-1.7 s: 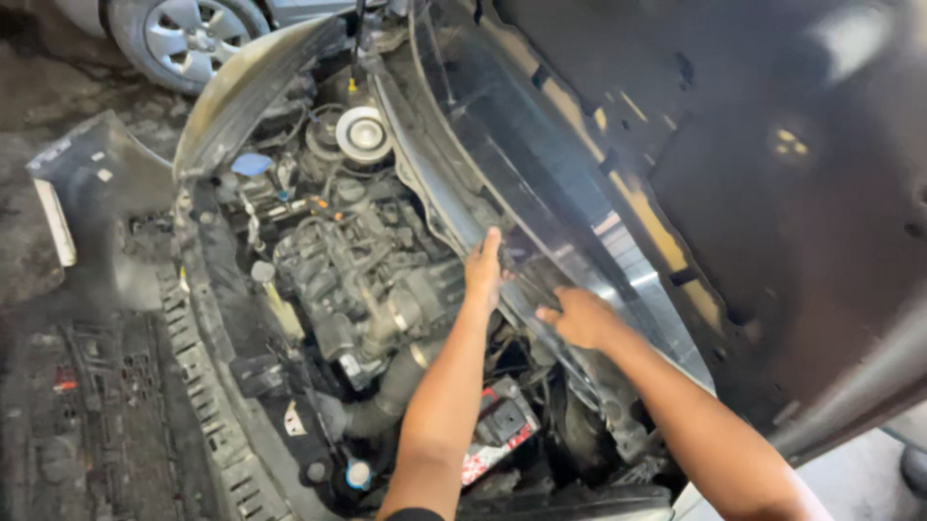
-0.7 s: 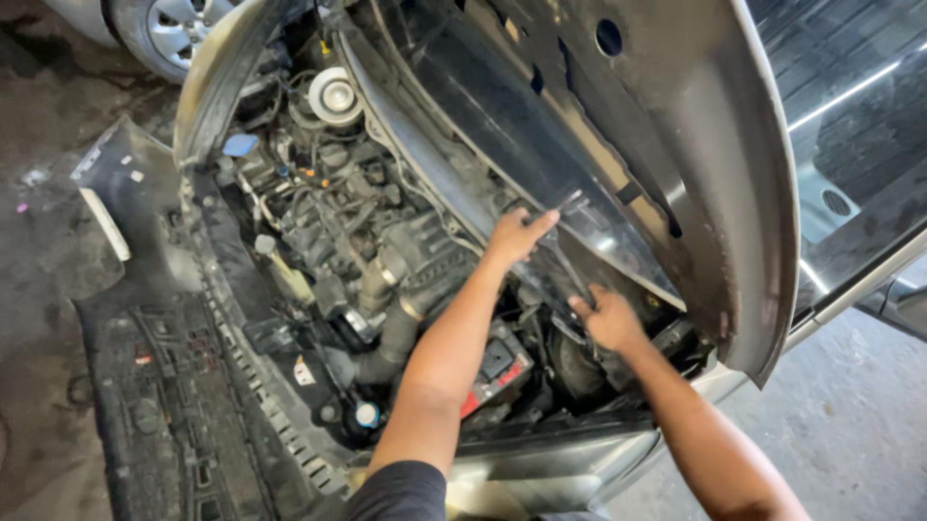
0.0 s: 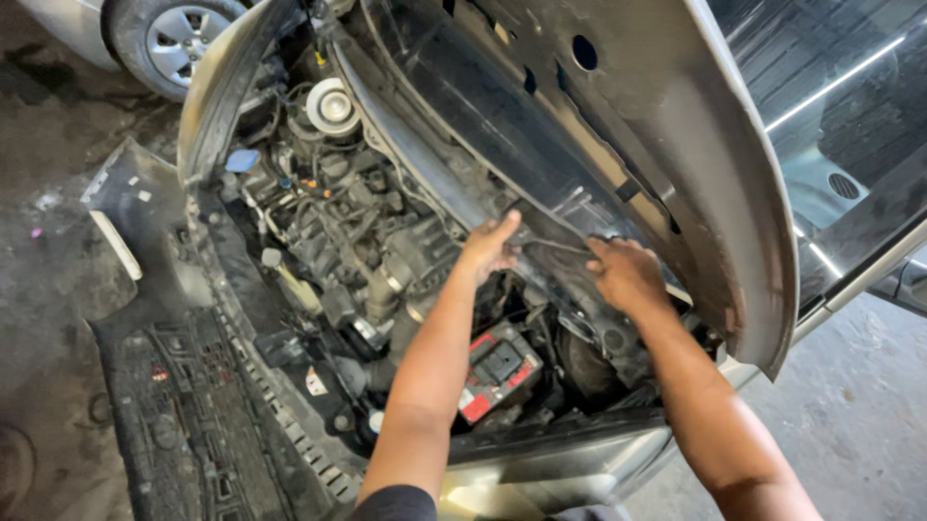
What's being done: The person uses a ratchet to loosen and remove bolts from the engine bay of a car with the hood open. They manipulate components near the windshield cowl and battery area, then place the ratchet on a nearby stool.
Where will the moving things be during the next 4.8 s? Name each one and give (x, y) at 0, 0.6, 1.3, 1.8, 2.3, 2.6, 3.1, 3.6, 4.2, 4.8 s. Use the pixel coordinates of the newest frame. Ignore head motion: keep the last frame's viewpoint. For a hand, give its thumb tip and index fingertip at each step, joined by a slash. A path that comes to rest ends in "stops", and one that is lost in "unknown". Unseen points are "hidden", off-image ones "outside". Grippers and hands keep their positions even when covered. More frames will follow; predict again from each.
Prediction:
ratchet wrench with black extension and socket: (553, 246) (566, 257) (559, 257) (542, 261) (563, 245) (568, 259) (552, 293) (554, 499) outside outside
left hand: (514, 217)/(513, 226) (542, 210)/(529, 221) (545, 202)/(532, 219) (552, 206)/(539, 216) (544, 196)/(518, 205) (539, 200)/(517, 205) (545, 220)/(508, 212) (529, 517)/(531, 481) outside outside
right hand: (592, 266)/(589, 243) (591, 287)/(600, 290) (573, 285)/(582, 283) (547, 292)/(556, 288) (588, 277)/(589, 264) (584, 280)/(583, 277) (579, 325)/(593, 317) (568, 514)/outside outside outside

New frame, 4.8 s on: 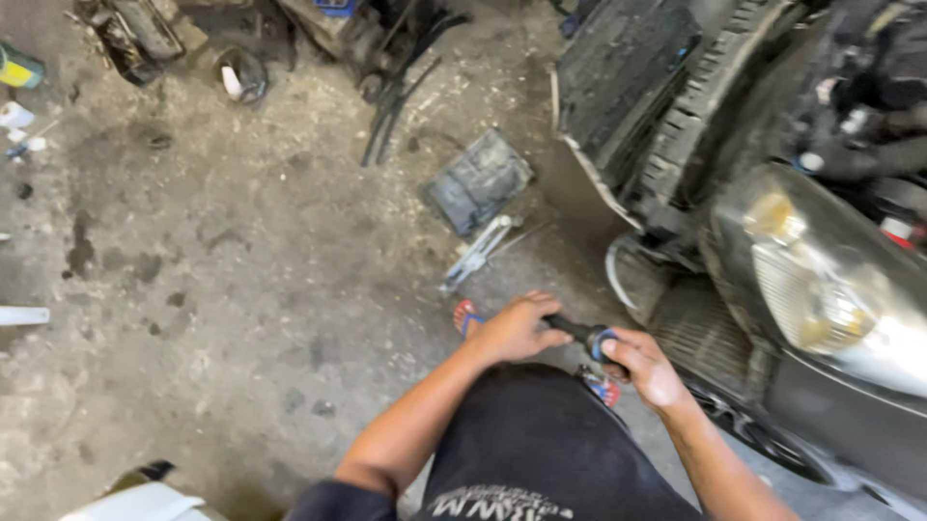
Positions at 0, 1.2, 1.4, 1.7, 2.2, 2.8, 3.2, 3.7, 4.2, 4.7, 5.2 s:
ratchet wrench with black extension and socket: (591, 339) (535, 79) (550, 29) outside outside outside outside outside outside outside outside
left hand: (569, 345)/(561, 323) (492, 66)/(494, 57) (497, 11)/(501, 10) outside outside outside (582, 50)/(574, 54) (587, 53)/(580, 58) (583, 58)/(577, 63) (577, 57)/(571, 60) (591, 35)/(587, 38)
right hand: (608, 342)/(595, 353) (556, 85)/(542, 110) (574, 38)/(554, 68) outside outside outside outside outside outside outside outside

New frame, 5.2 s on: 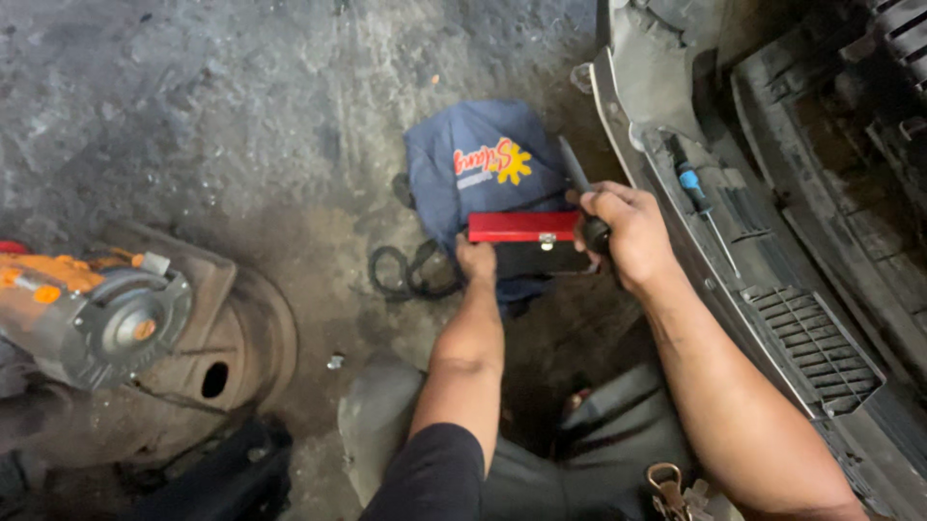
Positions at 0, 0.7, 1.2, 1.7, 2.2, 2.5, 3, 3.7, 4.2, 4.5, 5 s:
ratchet wrench with black extension and socket: (587, 203) (584, 205) (577, 218) (570, 229) (545, 311) (504, 425) outside hidden outside outside outside
left hand: (480, 231)/(475, 230) (474, 235)/(466, 233) (475, 246)/(465, 255) (468, 255)/(465, 258) (455, 290)/(438, 284) (432, 380)/(436, 387) outside unknown
right hand: (589, 196)/(571, 205) (586, 197)/(574, 212) (578, 208)/(569, 221) (571, 223)/(563, 237) (547, 346)/(542, 332) (497, 433)/(499, 418) outside unknown

